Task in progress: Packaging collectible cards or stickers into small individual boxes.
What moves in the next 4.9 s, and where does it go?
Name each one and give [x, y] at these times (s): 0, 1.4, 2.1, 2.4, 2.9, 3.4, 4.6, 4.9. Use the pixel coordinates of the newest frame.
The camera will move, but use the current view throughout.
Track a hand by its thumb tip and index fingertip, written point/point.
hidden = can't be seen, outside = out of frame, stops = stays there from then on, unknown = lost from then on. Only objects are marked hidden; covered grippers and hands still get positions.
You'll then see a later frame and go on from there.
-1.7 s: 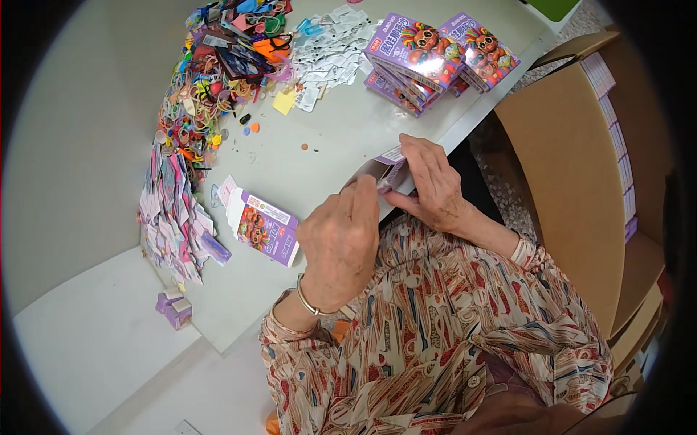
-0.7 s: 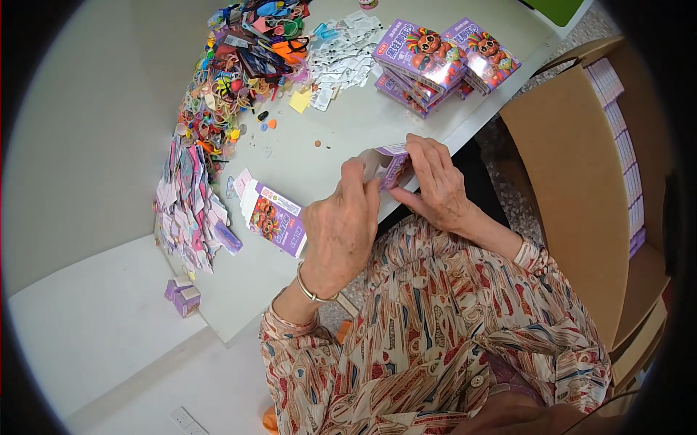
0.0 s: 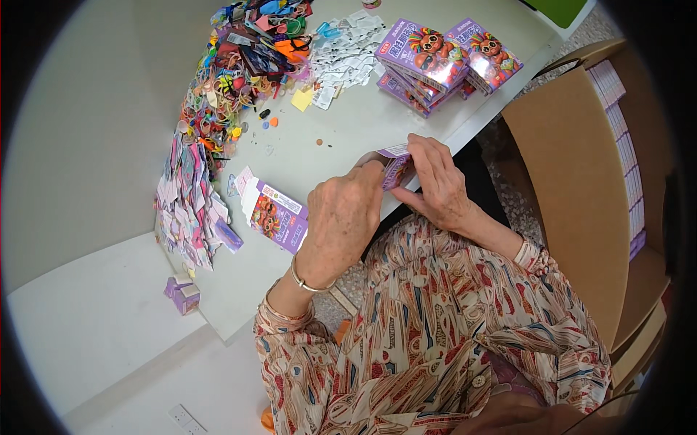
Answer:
purple cartoon-printed box: [395, 169] [402, 163] [401, 165] [402, 165] [403, 165] [417, 185] [406, 165] [405, 167]
shiny patterned card: hidden [390, 160] [385, 158] [388, 159] [321, 193] [297, 198] [364, 175] [369, 169]
left hand: [375, 182]/[371, 181] [381, 180]/[374, 179] [385, 175]/[381, 169] [383, 178]/[376, 174] [281, 232]/[273, 215] [260, 239]/[251, 228] [338, 211]/[332, 188] [332, 196]/[336, 174]
right hand: [398, 187]/[411, 139] [403, 185]/[416, 134] [402, 187]/[414, 137] [402, 187]/[415, 137] [405, 191]/[414, 136] [408, 204]/[417, 146] [401, 189]/[417, 139] [401, 187]/[416, 139]

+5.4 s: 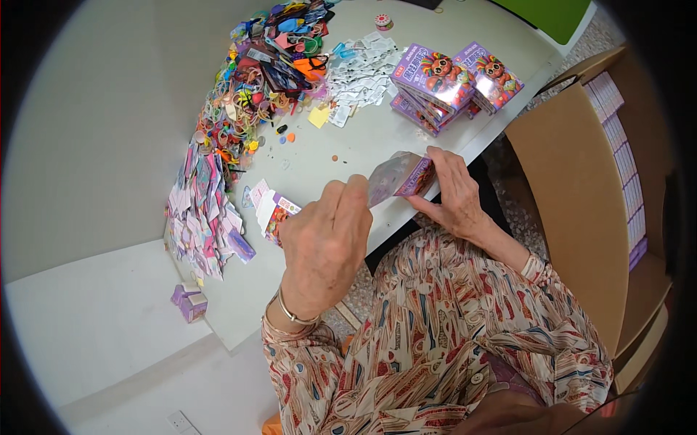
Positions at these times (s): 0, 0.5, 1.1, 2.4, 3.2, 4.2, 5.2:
purple cartoon-printed box: [417, 176] [415, 175] [420, 171] [414, 168] [408, 162] [389, 174] [388, 168]
shiny patterned card: [390, 179] [394, 180] [397, 171] [404, 153] [393, 153] [376, 154] [374, 157]
left hand: [361, 208]/[367, 185] [359, 203]/[367, 179] [360, 206]/[362, 188] [389, 169]/[391, 160] [303, 124]/[301, 123] [361, 174]/[356, 165] [244, 177]/[245, 182]
right hand: [414, 196]/[431, 148] [418, 192]/[433, 143] [417, 191]/[436, 142] [412, 192]/[431, 144] [409, 188]/[428, 137] [390, 194]/[397, 148] [389, 191]/[403, 143]

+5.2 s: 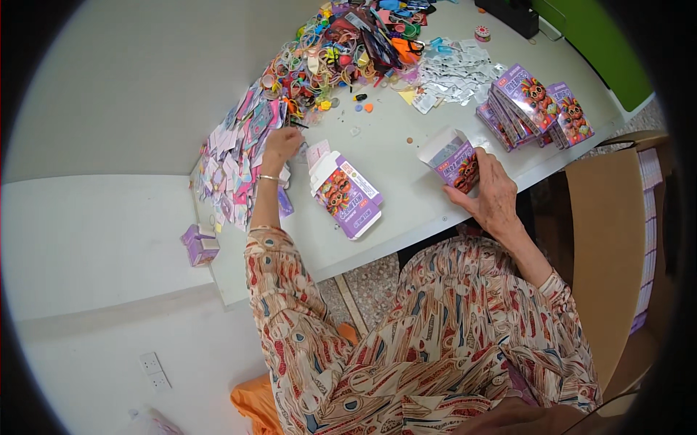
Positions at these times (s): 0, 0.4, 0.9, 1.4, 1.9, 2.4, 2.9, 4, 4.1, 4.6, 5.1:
purple cartoon-printed box: [457, 166] [456, 166] [455, 166] [452, 165] [449, 163] [448, 164] [449, 165] [423, 186] [428, 179] [461, 136] [492, 169]
shiny patterned card: [448, 152] [445, 154] [444, 154] [442, 155] [437, 152] [436, 151] [436, 153] [407, 185] [415, 179] [459, 167] [492, 160]
yellow hair tie with charm: hidden hidden hidden hidden [343, 79] [378, 117] [402, 123] [410, 138] [407, 138] [394, 138] [417, 133]
lavender hair tie with charm: hidden hidden hidden hidden hidden [379, 120] [409, 126] [419, 145] [422, 142] [431, 132] [438, 124]
left hand: [301, 134]/[301, 139] [326, 104]/[312, 107] [325, 108]/[322, 105] [347, 83]/[349, 89] [331, 80]/[332, 83] [364, 124]/[365, 127] [382, 114]/[383, 115] [410, 125]/[412, 123] [423, 140]/[425, 137] [401, 120]/[401, 119] [422, 134]/[424, 123]
right hand: [451, 189]/[478, 148] [450, 190]/[478, 147] [449, 190]/[476, 149] [448, 193]/[474, 149] [445, 191]/[471, 147] [446, 193]/[470, 150] [446, 193]/[469, 151] [434, 212]/[429, 154] [434, 216]/[427, 148] [463, 170]/[470, 126] [492, 206]/[501, 159]

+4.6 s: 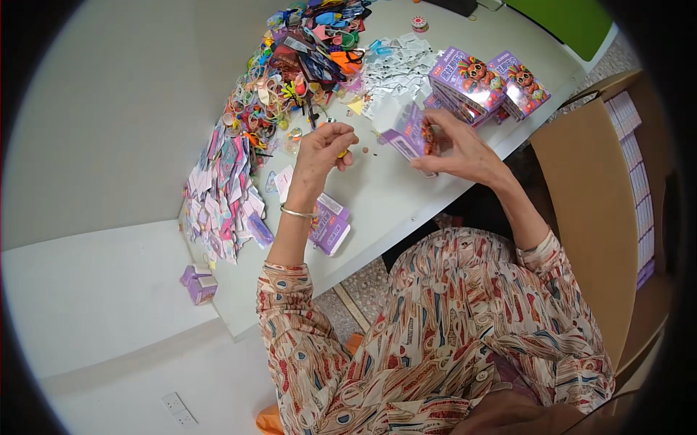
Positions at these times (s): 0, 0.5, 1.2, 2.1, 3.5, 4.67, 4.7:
purple cartoon-printed box: [412, 134] [450, 159] [445, 157] [428, 154] [416, 161] [423, 167] [423, 168]
shiny patterned card: [412, 167] [448, 150] [438, 147] [410, 147] [405, 150] hidden hidden
yellow hair tie with charm: [343, 153] [365, 144] [392, 132] stops
lavender hair tie with charm: [381, 137] [390, 126] [379, 120] [383, 135] hidden hidden hidden
left hand: [350, 133]/[351, 131] [378, 140]/[378, 128] [353, 121]/[354, 121] [368, 130]/[371, 127] [401, 174]/[381, 146] [410, 183]/[403, 162] [411, 185]/[406, 163]
right hand: [419, 167]/[421, 121] [457, 196]/[459, 147] [449, 194]/[456, 138] [436, 182]/[445, 131] [419, 187]/[430, 126] [422, 191]/[434, 143] [422, 192]/[433, 143]

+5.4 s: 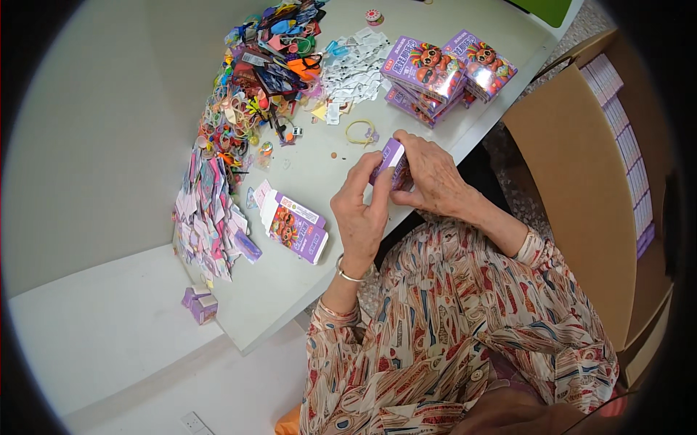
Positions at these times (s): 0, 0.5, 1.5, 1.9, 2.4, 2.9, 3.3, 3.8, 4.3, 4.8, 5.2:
purple cartoon-printed box: [391, 164] [399, 165] [398, 171] [398, 170] [399, 159] [418, 57] [430, 64] stops
purple cartoon-printed box: [295, 227] [295, 227] [295, 227] [295, 227] [295, 227] [295, 227] [299, 224] [299, 229] [362, 172] [371, 183] [383, 204]
left hand: [385, 174]/[378, 158] [388, 179]/[383, 157] [390, 191]/[381, 166] [391, 190]/[384, 169] [383, 182]/[368, 158] [384, 198]/[372, 181] [335, 246]/[284, 205] [285, 210]/[267, 201] [347, 171]/[333, 154] [356, 199]/[325, 177] [371, 220]/[353, 179]
right hand: [395, 188]/[397, 132] [396, 195]/[401, 131] [402, 197]/[398, 138] [402, 197]/[396, 141] [404, 186]/[420, 114] [417, 76]/[433, 26] [401, 101]/[418, 31] [346, 229]/[345, 174] [363, 201]/[375, 137] [373, 212]/[383, 170] [388, 239]/[384, 199]

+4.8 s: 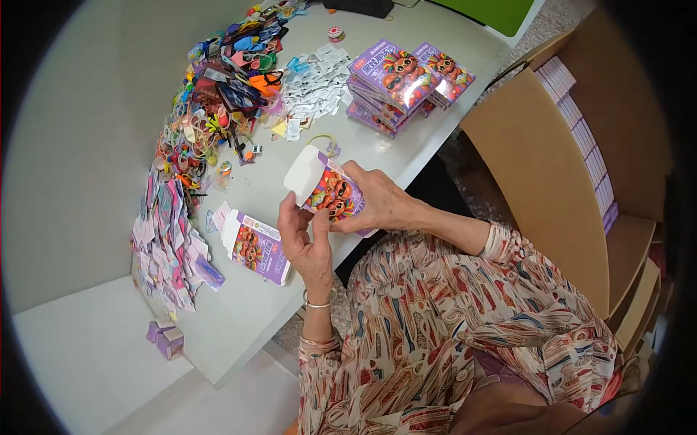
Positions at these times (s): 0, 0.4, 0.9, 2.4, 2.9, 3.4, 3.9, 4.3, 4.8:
purple cartoon-printed box: [335, 196] [348, 216] [356, 222] [364, 228] [368, 229] stops
left hand: [321, 214]/[288, 192] [337, 233]/[316, 193] [348, 239]/[328, 196] [324, 222]/[325, 209] [336, 235]/[331, 212] [340, 227]/[335, 209] [335, 216]/[337, 207] stops
right hand: [339, 225]/[345, 183] [357, 251]/[348, 211] [362, 251]/[347, 214] [366, 256]/[356, 218] [355, 245]/[356, 217] [355, 233]/[359, 216] [353, 236]/[360, 216] [353, 229]/[364, 215] [352, 228]/[361, 214]

